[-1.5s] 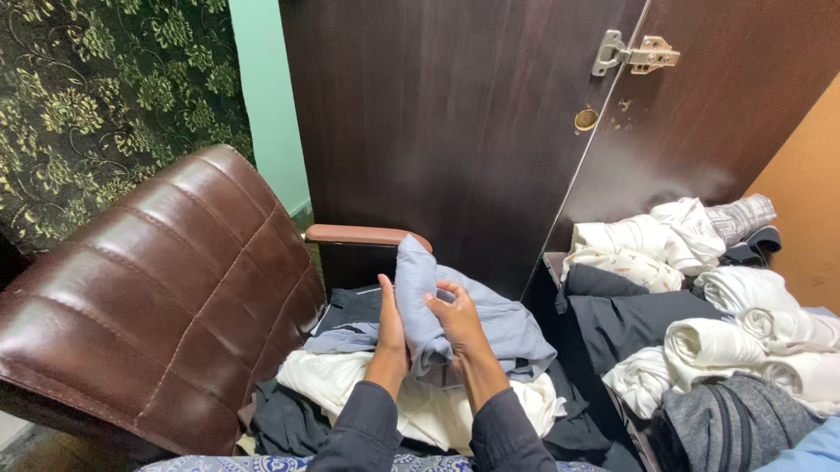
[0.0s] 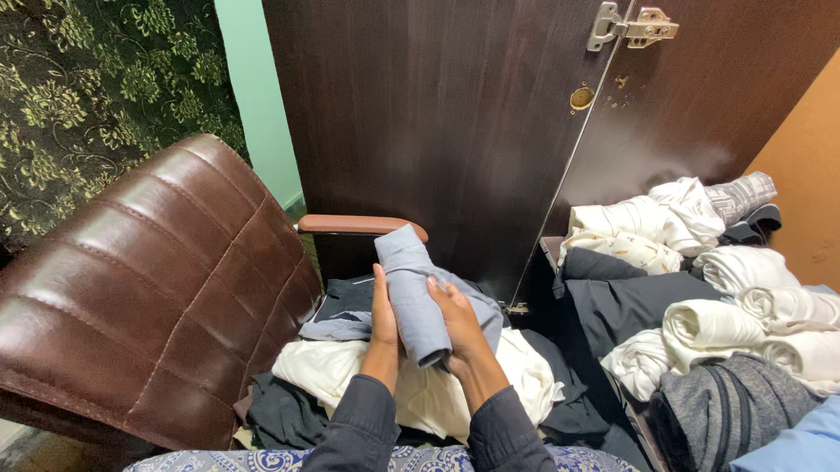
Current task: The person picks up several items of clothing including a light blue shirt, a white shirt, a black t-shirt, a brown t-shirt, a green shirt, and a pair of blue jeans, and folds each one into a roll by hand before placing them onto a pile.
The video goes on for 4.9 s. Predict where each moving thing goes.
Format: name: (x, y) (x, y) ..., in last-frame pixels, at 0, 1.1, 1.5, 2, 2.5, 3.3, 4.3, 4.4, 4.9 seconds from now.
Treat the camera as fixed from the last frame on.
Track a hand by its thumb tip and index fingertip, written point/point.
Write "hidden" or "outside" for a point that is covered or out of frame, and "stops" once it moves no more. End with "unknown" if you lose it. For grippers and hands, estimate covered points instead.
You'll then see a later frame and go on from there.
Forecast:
light blue garment: (415, 299) (417, 298) (432, 289) (420, 290) (431, 293) (421, 297) (476, 280) (499, 274) (575, 258)
left hand: (374, 267)/(412, 262) (380, 263)/(383, 244) (394, 259)/(408, 253) (397, 270)/(395, 256) (392, 266)/(396, 249) (380, 271)/(405, 262) (513, 298)/(474, 259) (543, 293)/(498, 250) (621, 251)/(605, 210)
right hand: (432, 282)/(427, 282) (436, 296)/(438, 284) (441, 281)/(425, 281) (430, 291)/(432, 288) (464, 289)/(442, 284) (451, 286)/(422, 289) (524, 288)/(522, 281) (550, 286)/(549, 280) (630, 255)/(623, 260)

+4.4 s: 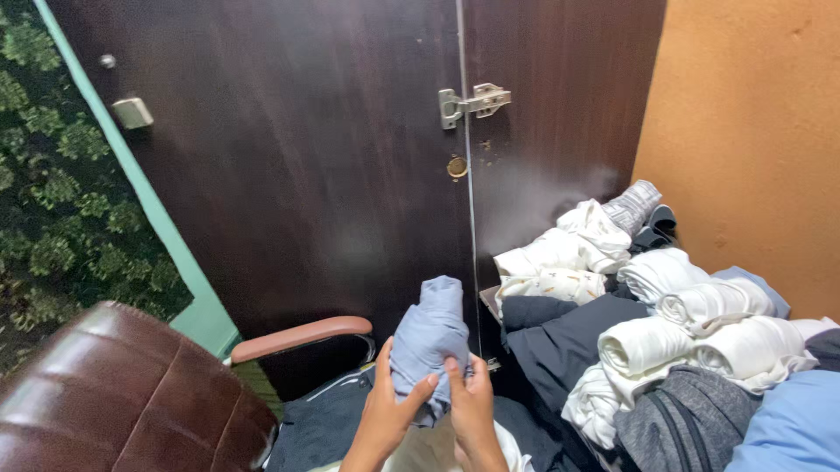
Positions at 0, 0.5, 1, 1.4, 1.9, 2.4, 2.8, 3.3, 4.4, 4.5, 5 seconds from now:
light blue garment: (430, 345) (500, 300) (516, 241) (515, 244) (512, 259) (529, 254) stops
white garment: (430, 452) (430, 452) (430, 452) (430, 452) (430, 452) (430, 452) (430, 452) (341, 444) outside outside (293, 451)
left hand: (432, 380)/(390, 342) (497, 311)/(478, 273) (503, 250)/(492, 227) (493, 251)/(490, 228) (498, 267)/(493, 247) (361, 347)/(362, 345) (294, 425)/(285, 427) (303, 469)/(316, 455) (186, 423)/(184, 394) (190, 375)/(172, 348) (241, 280)/(267, 297)
right hand: (449, 363)/(452, 353) (514, 307)/(515, 310) (508, 258)/(537, 244) (509, 236)/(507, 216) (503, 251)/(503, 244) (405, 288)/(414, 285) (350, 384)/(356, 383) (359, 442)/(360, 431) (278, 447)/(323, 402) (273, 401)/(314, 366) (239, 271)/(302, 285)

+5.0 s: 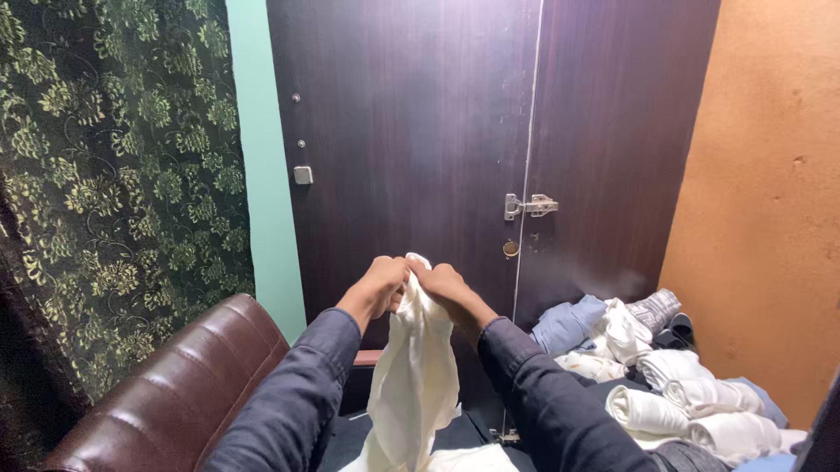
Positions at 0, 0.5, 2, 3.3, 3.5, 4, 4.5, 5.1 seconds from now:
white garment: (413, 374) (443, 368) (454, 368) (430, 374) (436, 388) (438, 375) (444, 393) (435, 380)
left hand: (406, 265)/(412, 280) (438, 285)/(440, 285) (438, 310)/(443, 306) (402, 295)/(411, 314) (409, 299)/(406, 316) (414, 329)/(426, 327) (424, 324)/(413, 328) (408, 320)/(412, 321)
right hand: (411, 258)/(431, 278) (469, 288)/(469, 293) (465, 307)/(452, 322) (440, 334)/(456, 331) (423, 337)/(428, 352) (448, 339)/(438, 339) (433, 359)/(438, 370) (447, 350)/(444, 360)

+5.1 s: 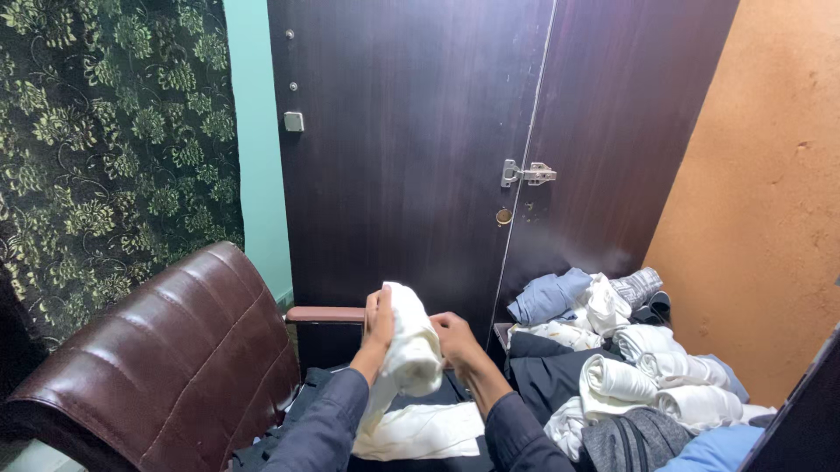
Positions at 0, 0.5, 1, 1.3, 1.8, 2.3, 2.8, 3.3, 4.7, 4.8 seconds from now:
white garment: (411, 344) (417, 332) (412, 327) (421, 315) (404, 316) (417, 301) (409, 318) (406, 352) (569, 316) (569, 316)
left hand: (388, 284)/(393, 286) (398, 280)/(403, 280) (409, 260)/(400, 253) (410, 268)/(413, 261) (390, 260)/(391, 262) (394, 271)/(410, 272) (402, 271)/(397, 266) (403, 299)/(429, 306) (449, 332)/(449, 323) (415, 356)/(412, 352)
right hand: (425, 315)/(421, 325) (436, 299)/(415, 305) (437, 282)/(422, 302) (437, 286)/(422, 295) (434, 282)/(424, 296) (443, 276)/(408, 279) (418, 291)/(416, 302) (434, 336)/(434, 342) (480, 310)/(499, 290) (445, 329)/(450, 315)

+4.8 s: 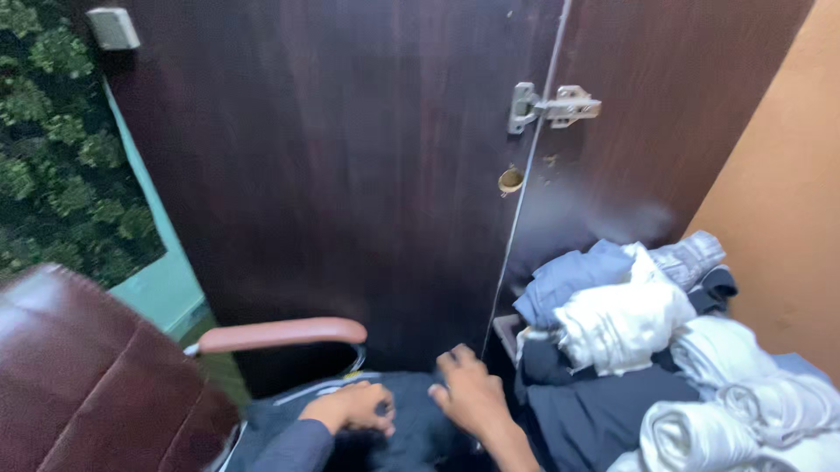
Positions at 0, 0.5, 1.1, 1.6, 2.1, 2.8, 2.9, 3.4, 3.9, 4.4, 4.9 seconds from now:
left hand: (389, 435)/(385, 420) outside (285, 445)/(288, 418) (121, 433)/(163, 388) outside unknown
right hand: (435, 395)/(443, 362) outside (460, 464)/(443, 440) (473, 450)/(494, 404) outside/(651, 442) outside/(834, 242) unknown

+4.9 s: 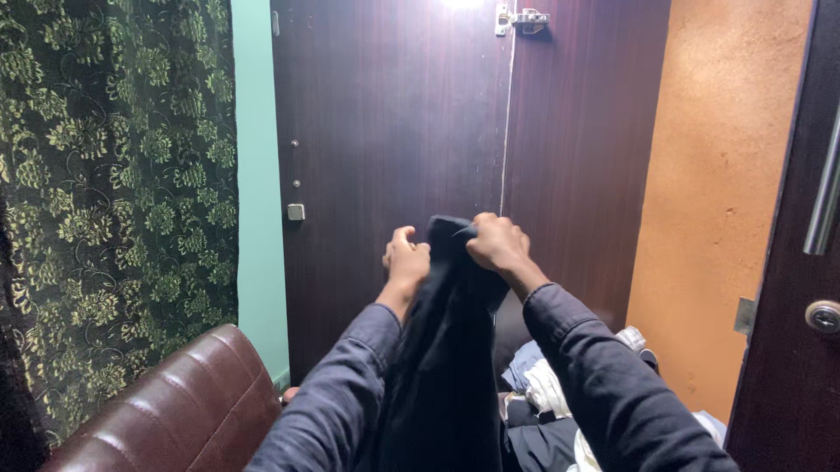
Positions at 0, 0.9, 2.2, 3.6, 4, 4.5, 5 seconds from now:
black garment: (444, 354) (403, 399) (386, 433) (398, 435) (392, 441) (406, 444) (425, 419)
left hand: (421, 245)/(409, 227) (377, 351)/(389, 357) (356, 399)/(370, 402) (376, 387)/(379, 389) (369, 399)/(379, 397) (384, 384)/(385, 395) (403, 436)/(411, 380)
right hand: (470, 245)/(481, 234) (400, 353)/(412, 346) (392, 412)/(400, 394) (399, 406)/(408, 409) (406, 406)/(400, 415) (401, 413)/(418, 409) (429, 396)/(442, 396)

